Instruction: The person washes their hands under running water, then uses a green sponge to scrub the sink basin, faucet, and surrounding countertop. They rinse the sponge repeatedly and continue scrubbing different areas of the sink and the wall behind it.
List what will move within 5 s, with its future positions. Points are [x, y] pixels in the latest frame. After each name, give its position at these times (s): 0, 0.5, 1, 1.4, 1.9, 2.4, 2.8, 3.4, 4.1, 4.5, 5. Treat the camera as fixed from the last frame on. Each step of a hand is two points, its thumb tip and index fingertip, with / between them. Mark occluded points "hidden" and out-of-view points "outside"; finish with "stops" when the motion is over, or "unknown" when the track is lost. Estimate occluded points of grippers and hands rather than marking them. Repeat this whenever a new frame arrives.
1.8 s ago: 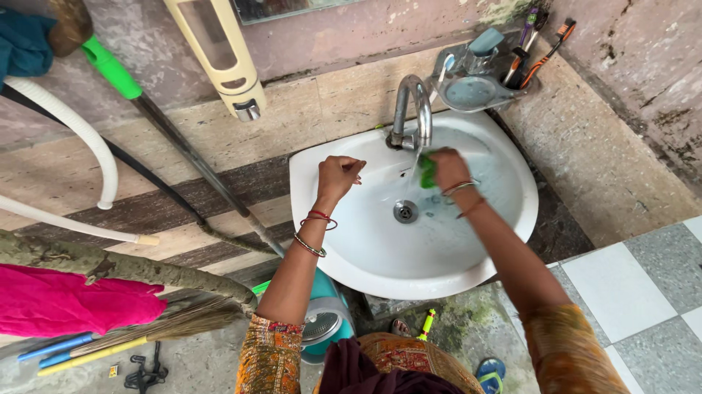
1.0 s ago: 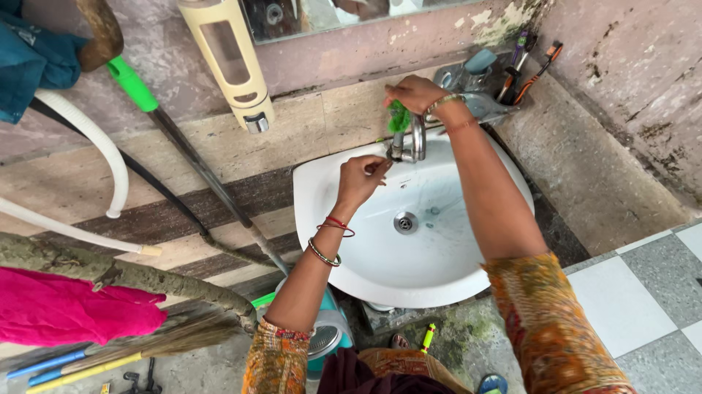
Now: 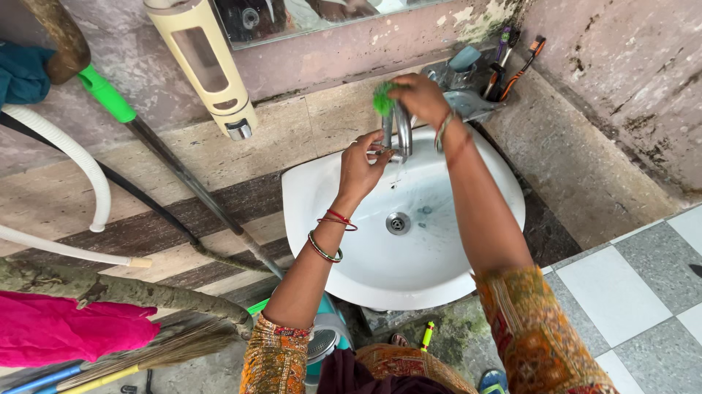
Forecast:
green scrubbing sponge: [385, 98] [408, 108] [395, 139] [388, 131] [386, 139] [386, 147] [387, 142] stops
left hand: [392, 153]/[382, 130] [411, 128]/[397, 119] [411, 133]/[396, 89] [406, 131]/[394, 87] [367, 153]/[374, 143] [353, 154]/[354, 154] [364, 147]/[367, 143] [362, 141]/[364, 132] [341, 147]/[350, 135] [347, 153]/[347, 152] [357, 160]/[354, 153]
right hand: [392, 96]/[394, 91] [421, 121]/[403, 86] [398, 134]/[401, 127] [392, 122]/[394, 113] [390, 141]/[398, 131] [395, 145]/[399, 139] [390, 148]/[401, 139] [399, 140]/[400, 138] [391, 150]/[400, 139] stops

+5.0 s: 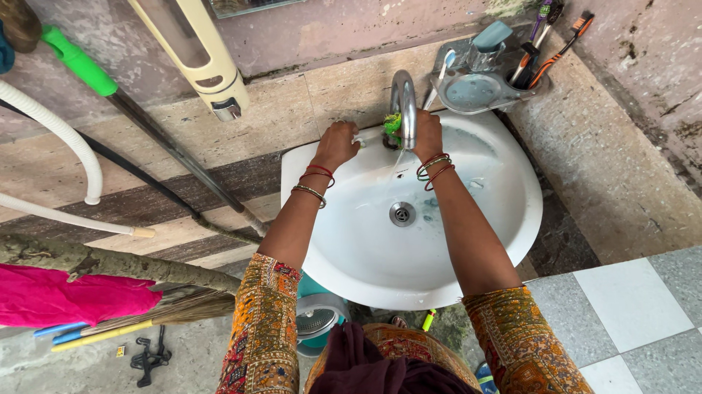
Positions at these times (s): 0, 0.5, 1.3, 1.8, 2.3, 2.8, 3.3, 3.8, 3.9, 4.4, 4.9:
green scrubbing sponge: [393, 125] [393, 124] [412, 111] [424, 138] [437, 168] [389, 156] [387, 139] [348, 149] [361, 140] [372, 129] [317, 146]
small green and white wrapper scrap: [358, 140] [362, 143] [259, 199] [223, 305] hidden hidden hidden hidden hidden hidden hidden
left hand: [357, 144]/[355, 136] [361, 148]/[359, 141] [254, 199]/[252, 193] [218, 298]/[208, 295] [268, 209]/[264, 207] [366, 143]/[372, 132] [324, 151]/[329, 145] [302, 165]/[305, 157] [295, 166]/[298, 158] [272, 174]/[272, 165] [268, 176]/[269, 169]
right hand: [396, 133]/[406, 124] [396, 133]/[407, 124] [449, 88]/[425, 82] unknown

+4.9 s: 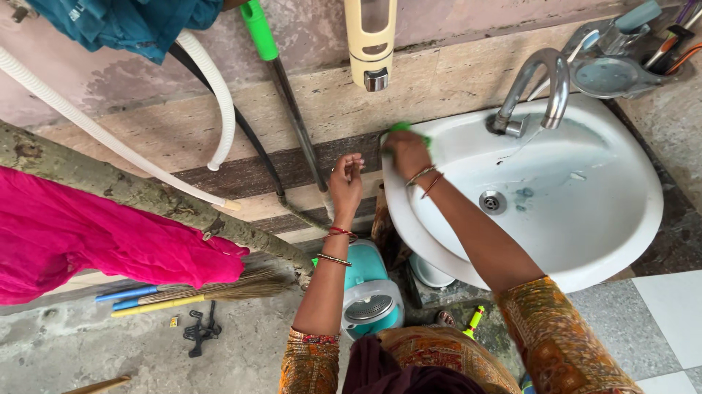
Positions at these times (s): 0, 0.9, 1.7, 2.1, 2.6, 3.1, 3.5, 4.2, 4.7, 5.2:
green scrubbing sponge: [404, 137] [405, 128] [373, 175] [374, 198] [503, 276] [384, 217] [489, 266] [442, 141] [458, 131] [400, 139]
left hand: [357, 163]/[359, 156] [369, 166]/[370, 156] [356, 176]/[354, 161] [360, 177]/[357, 161] [385, 193]/[377, 166] [407, 178]/[383, 163] [401, 186]/[385, 164] [396, 165]/[389, 146] [394, 165]/[387, 152] [367, 166]/[369, 153]
right hand: [401, 155]/[392, 147] [409, 142]/[398, 135] [386, 175]/[374, 171] [379, 200]/[373, 197] [503, 287]/[498, 279] [388, 218]/[387, 212] [489, 277]/[481, 263] [434, 160]/[433, 144] [439, 141]/[448, 120] [396, 155]/[394, 134]

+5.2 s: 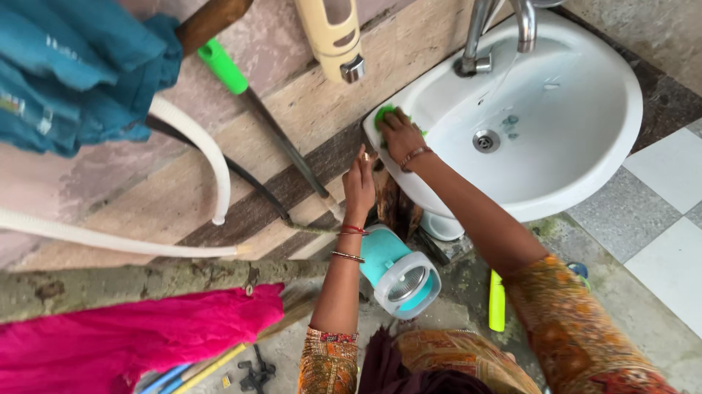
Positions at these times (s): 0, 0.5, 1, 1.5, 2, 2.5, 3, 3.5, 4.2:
green scrubbing sponge: [388, 118] [425, 184] [387, 161] [521, 178] [436, 205] [553, 197] [579, 171] [570, 156] [584, 95]
left hand: [370, 156]/[365, 143] [364, 182]/[363, 163] [351, 219]/[348, 199] [457, 188]/[460, 172] [495, 179]/[492, 175] [524, 192]/[512, 192] [577, 155]/[568, 139] [566, 140]/[543, 132] [565, 139]/[541, 119]
right hand: [390, 135]/[380, 116] [446, 215]/[442, 212] [395, 204]/[386, 190] [519, 196]/[513, 178] [451, 200]/[432, 192] [554, 184]/[575, 189] [562, 165]/[598, 162] [562, 149]/[589, 144] [566, 110]/[578, 85]

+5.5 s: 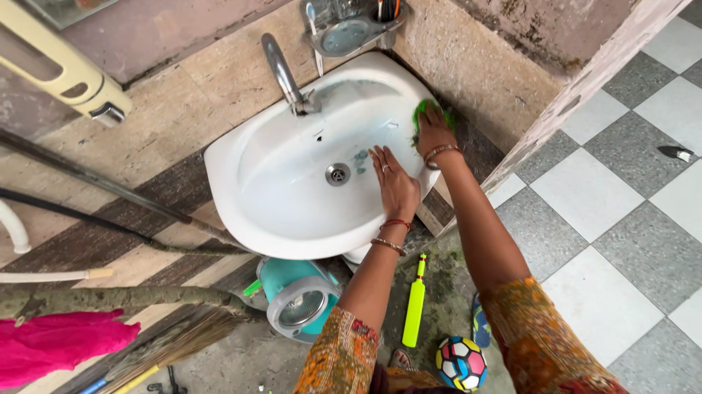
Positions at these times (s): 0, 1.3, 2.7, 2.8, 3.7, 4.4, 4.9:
green scrubbing sponge: [430, 117] [308, 228] [397, 183] [373, 208] [388, 159] [344, 182] [357, 192]
left hand: [401, 175]/[383, 148] [250, 197]/[245, 177] [246, 191]/[243, 176] [247, 191]/[244, 176] [249, 192]/[246, 178] [251, 192]/[247, 179] [251, 193]/[249, 183]
right hand: [417, 137]/[417, 111] [318, 234]/[325, 229] [386, 191]/[386, 184] [359, 200]/[362, 194] [387, 172]/[387, 167] [351, 185]/[345, 186] [353, 189]/[352, 184]

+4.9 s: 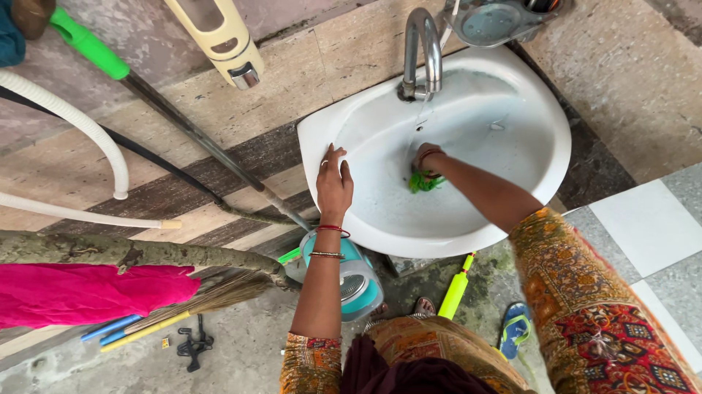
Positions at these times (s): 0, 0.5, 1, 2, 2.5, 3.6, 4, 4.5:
green scrubbing sponge: [424, 180] [421, 166] [443, 170] [355, 175] [374, 150] [394, 122] [439, 107] [431, 108]
right hand: [422, 176]/[421, 170] [426, 179]/[425, 171] [432, 185]/[442, 156] [363, 174]/[366, 156] [381, 155]/[379, 143] [416, 131]/[395, 126] [445, 103]/[448, 89] [430, 101]/[431, 90]

